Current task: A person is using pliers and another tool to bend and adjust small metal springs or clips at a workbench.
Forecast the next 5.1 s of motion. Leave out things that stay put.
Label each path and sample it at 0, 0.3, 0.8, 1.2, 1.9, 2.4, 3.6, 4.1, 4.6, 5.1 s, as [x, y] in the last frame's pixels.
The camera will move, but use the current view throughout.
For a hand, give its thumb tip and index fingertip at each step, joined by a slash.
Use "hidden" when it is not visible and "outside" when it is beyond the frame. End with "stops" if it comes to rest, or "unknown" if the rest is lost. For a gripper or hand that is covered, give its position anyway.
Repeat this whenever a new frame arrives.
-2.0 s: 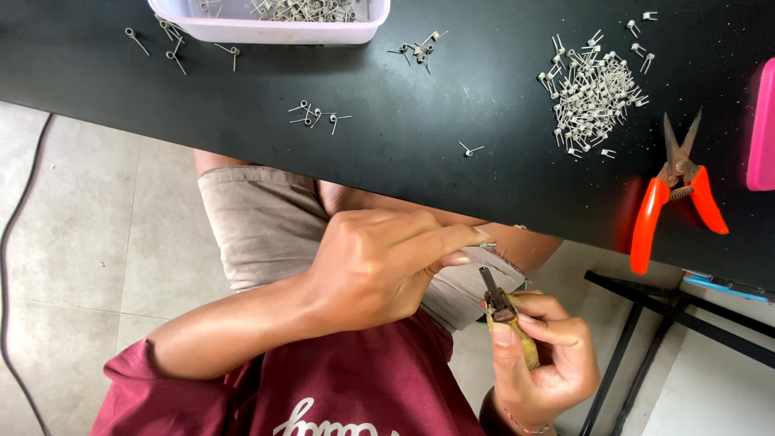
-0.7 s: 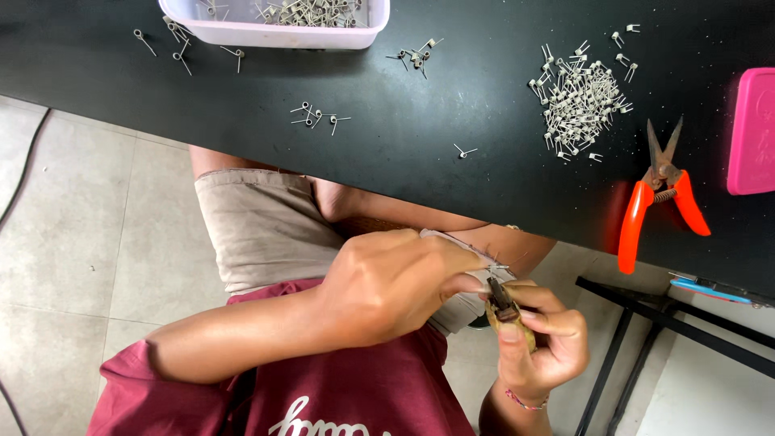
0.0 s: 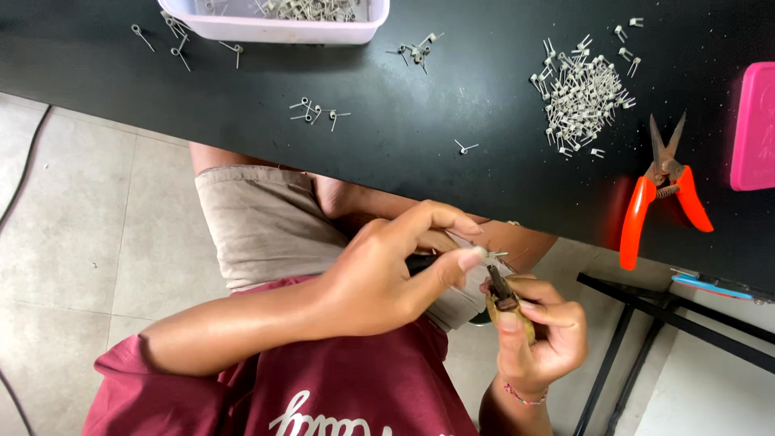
pliers with yellow wrapped handles: [506, 304] [508, 312] [507, 307] [505, 313] [509, 318] [512, 325] [509, 347] [524, 356] [499, 362] [500, 354]
red and black handled rod tool: [436, 259] [454, 265] [435, 262] [451, 259] [448, 261] [446, 262] [490, 298] hidden hidden hidden
small metal coil spring: [492, 257] [499, 265] [494, 259] [494, 261] [501, 266] [502, 271] [508, 299] [502, 356] [471, 347] [462, 346]
left hand: [473, 260]/[474, 244] [481, 272]/[491, 255] [476, 259]/[487, 252] [470, 262]/[490, 250] [475, 268]/[497, 256] [486, 264]/[496, 252] [484, 286]/[486, 284] [484, 351]/[491, 342] [472, 323]/[471, 329] [468, 321]/[469, 334]
right hand: [506, 312]/[529, 318] [508, 322]/[533, 323] [506, 317]/[530, 322] [504, 324]/[527, 326] [511, 328]/[529, 331] [514, 336]/[533, 335] [528, 360]/[538, 349] [538, 376]/[544, 348] [503, 378]/[509, 356] [505, 370]/[521, 355]

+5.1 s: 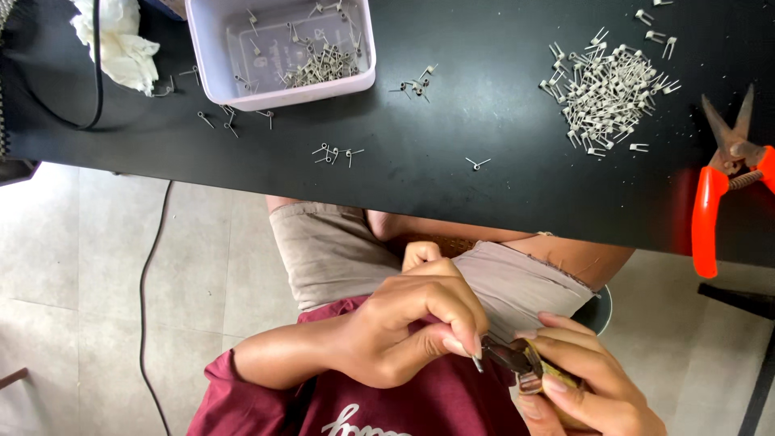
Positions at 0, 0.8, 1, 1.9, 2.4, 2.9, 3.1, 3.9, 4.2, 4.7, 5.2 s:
pliers with yellow wrapped handles: [530, 372] [533, 356] [528, 364] [528, 353] [516, 354] [524, 350] [526, 348] [537, 378] [508, 415] [486, 419] [505, 424]
red and black handled rod tool: hidden [425, 338] [424, 323] [449, 295] [450, 292] [445, 294] [449, 298] [410, 325] [425, 336] [425, 327] [421, 333]
small metal coil spring: [477, 361] [470, 380] [490, 356] [529, 310] [529, 306] [531, 305] [530, 307] hidden hidden hidden hidden
left hand: [466, 336]/[471, 348] [472, 370]/[470, 369] [476, 351]/[471, 352] [488, 300]/[493, 304] [491, 296]/[493, 301] [489, 295]/[495, 302] [491, 298]/[492, 306] [433, 374]/[475, 354] [441, 389]/[451, 372] [438, 379]/[427, 365] [431, 366]/[463, 368]
right hand: [538, 390]/[552, 374] [544, 372]/[561, 364] [539, 381]/[554, 372] [544, 377]/[574, 369] [533, 373]/[561, 370] [535, 371]/[569, 366] [537, 373]/[572, 369] [593, 404]/[577, 354] outside/[525, 424] [470, 401]/[493, 422] [491, 388]/[511, 424]

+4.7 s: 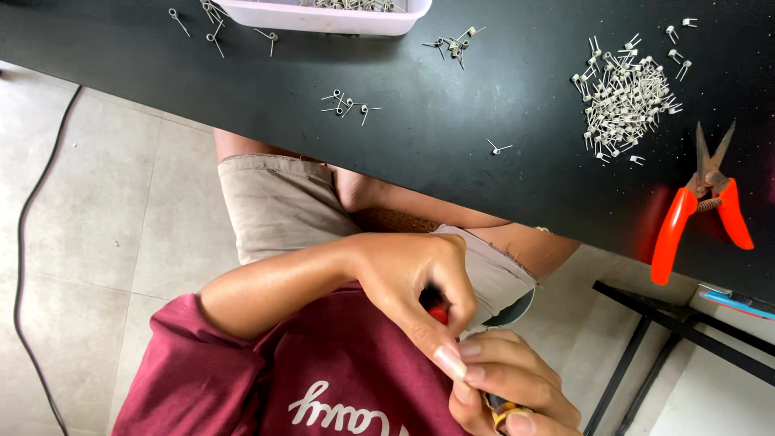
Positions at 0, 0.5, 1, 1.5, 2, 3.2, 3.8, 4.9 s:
pliers with yellow wrapped handles: [504, 409] [510, 412] [522, 402] [529, 388] [530, 394] [429, 290] [458, 321] [458, 321]
red and black handled rod tool: [437, 310] [451, 318] [453, 311] [460, 306] [460, 312] [496, 196] [409, 281] [421, 288]
small metal coil spring: hidden hidden [480, 374] [489, 356] [489, 375] hidden [496, 178] [550, 208]
left hand: [457, 367]/[432, 349] [472, 357]/[490, 358] [471, 357]/[487, 366] [480, 353]/[506, 355] [476, 357]/[490, 354] [459, 174]/[473, 185] [433, 281]/[460, 270] [442, 294]/[464, 284]
right hand: [466, 386]/[512, 413] [478, 372]/[516, 412] [487, 391]/[523, 387] [488, 370]/[526, 367] [490, 378]/[527, 376] [423, 297]/[432, 272] [525, 242]/[518, 232] [550, 215]/[553, 211]

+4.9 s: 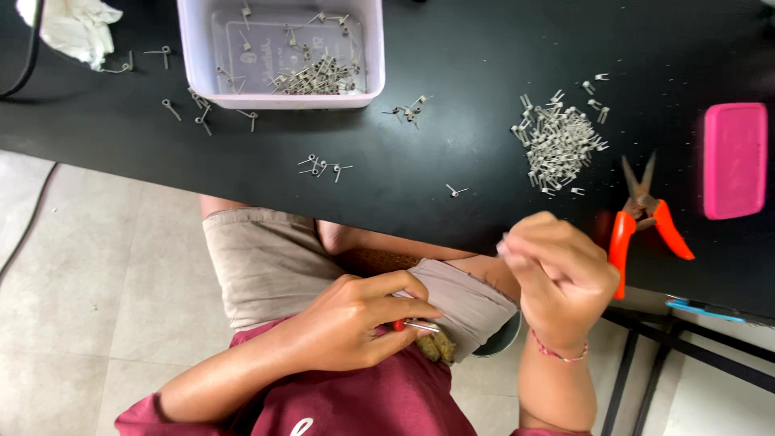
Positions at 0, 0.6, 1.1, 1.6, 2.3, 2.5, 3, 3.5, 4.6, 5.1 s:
red and black handled rod tool: [401, 323] [407, 329] [406, 325] [406, 324] [406, 318] [413, 323] [422, 333] [437, 355] [432, 315] [464, 307]
small metal coil spring: [504, 241] [511, 326] hidden hidden hidden hidden hidden hidden hidden hidden
small metal coil spring: [454, 194] [454, 194] [454, 194] [452, 188] [453, 328] [454, 331] [482, 344] [493, 360] [476, 325] [480, 304]
left hand: [420, 327]/[440, 316] [425, 332]/[445, 323] [428, 329]/[441, 319] [424, 323]/[443, 313] [443, 326]/[448, 325] [443, 322]/[449, 328] [451, 345]/[457, 320] [453, 364]/[459, 354] [472, 326]/[468, 309] [472, 296]/[465, 323]
right hand: [504, 247]/[506, 243] [522, 342]/[521, 329] [563, 208]/[567, 189] [457, 192]/[459, 191] [457, 327]/[442, 332] [454, 335]/[447, 328] [487, 344]/[479, 340] [491, 367]/[502, 360] [491, 332]/[502, 314] [414, 343]/[414, 322]

